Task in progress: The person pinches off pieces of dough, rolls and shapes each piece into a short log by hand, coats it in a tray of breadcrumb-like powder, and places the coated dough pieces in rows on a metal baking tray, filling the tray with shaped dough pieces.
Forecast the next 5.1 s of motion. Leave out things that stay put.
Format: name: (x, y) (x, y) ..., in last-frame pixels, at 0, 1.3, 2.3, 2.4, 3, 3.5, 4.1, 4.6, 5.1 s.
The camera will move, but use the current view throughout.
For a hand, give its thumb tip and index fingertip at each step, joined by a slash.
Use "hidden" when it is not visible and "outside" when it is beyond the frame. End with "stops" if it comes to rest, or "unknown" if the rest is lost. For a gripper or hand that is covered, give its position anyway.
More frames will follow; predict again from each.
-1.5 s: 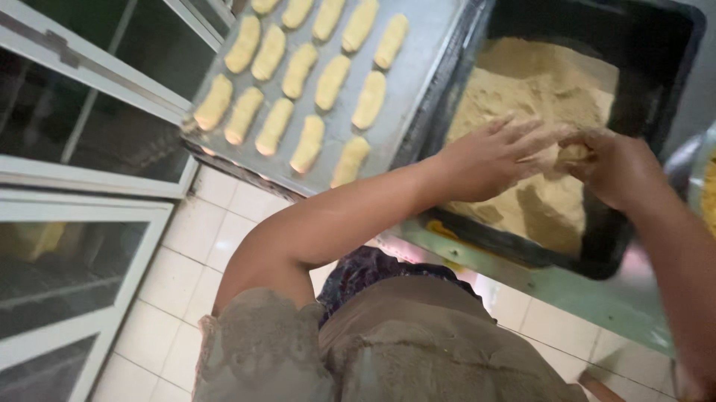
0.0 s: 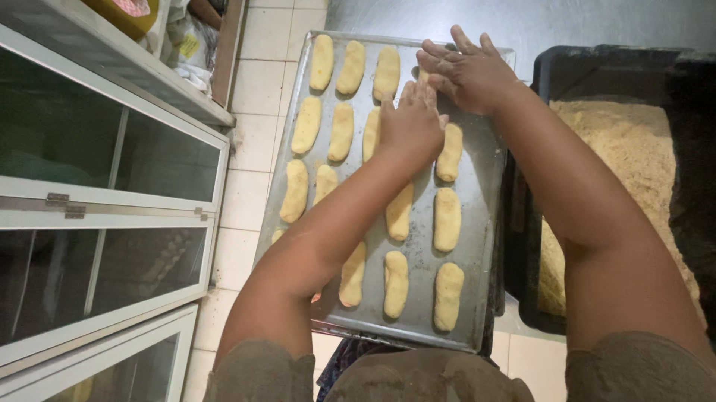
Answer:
coated dough log: hidden hidden (570, 278) (570, 262) (597, 245) (614, 229) (654, 228) (652, 217) (475, 79)
left hand: (443, 117)/(429, 84) (503, 152)/(498, 137) (544, 281)/(553, 250) (550, 273)/(559, 241) (573, 271)/(572, 262) (605, 262)/(604, 243) (611, 249)/(608, 207) (571, 243)/(581, 207) (433, 133)/(446, 110)

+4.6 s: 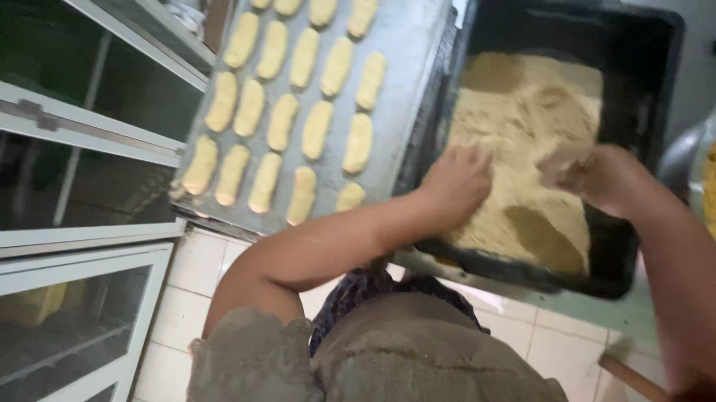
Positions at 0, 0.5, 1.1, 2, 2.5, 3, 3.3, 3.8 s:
coated dough log: (565, 173) (412, 15) (405, 15) (395, 25) (400, 33) stops
metal baking tray: (311, 95) (311, 95) (311, 95) (311, 95) (311, 95) (319, 105) stops
left hand: (486, 189)/(498, 154) (371, 69)/(386, 48) (414, 63)/(414, 29) (412, 69)/(399, 45) (258, 68)/(256, 46) (213, 106)/(232, 105) (218, 99)/(230, 110) (214, 102)/(226, 104)
right hand: (553, 175)/(545, 160) (415, 17)/outside (421, 2)/outside (398, 34)/outside (426, 35)/outside (395, 234)/(420, 213) (396, 227)/(421, 214) (385, 219)/(414, 205)

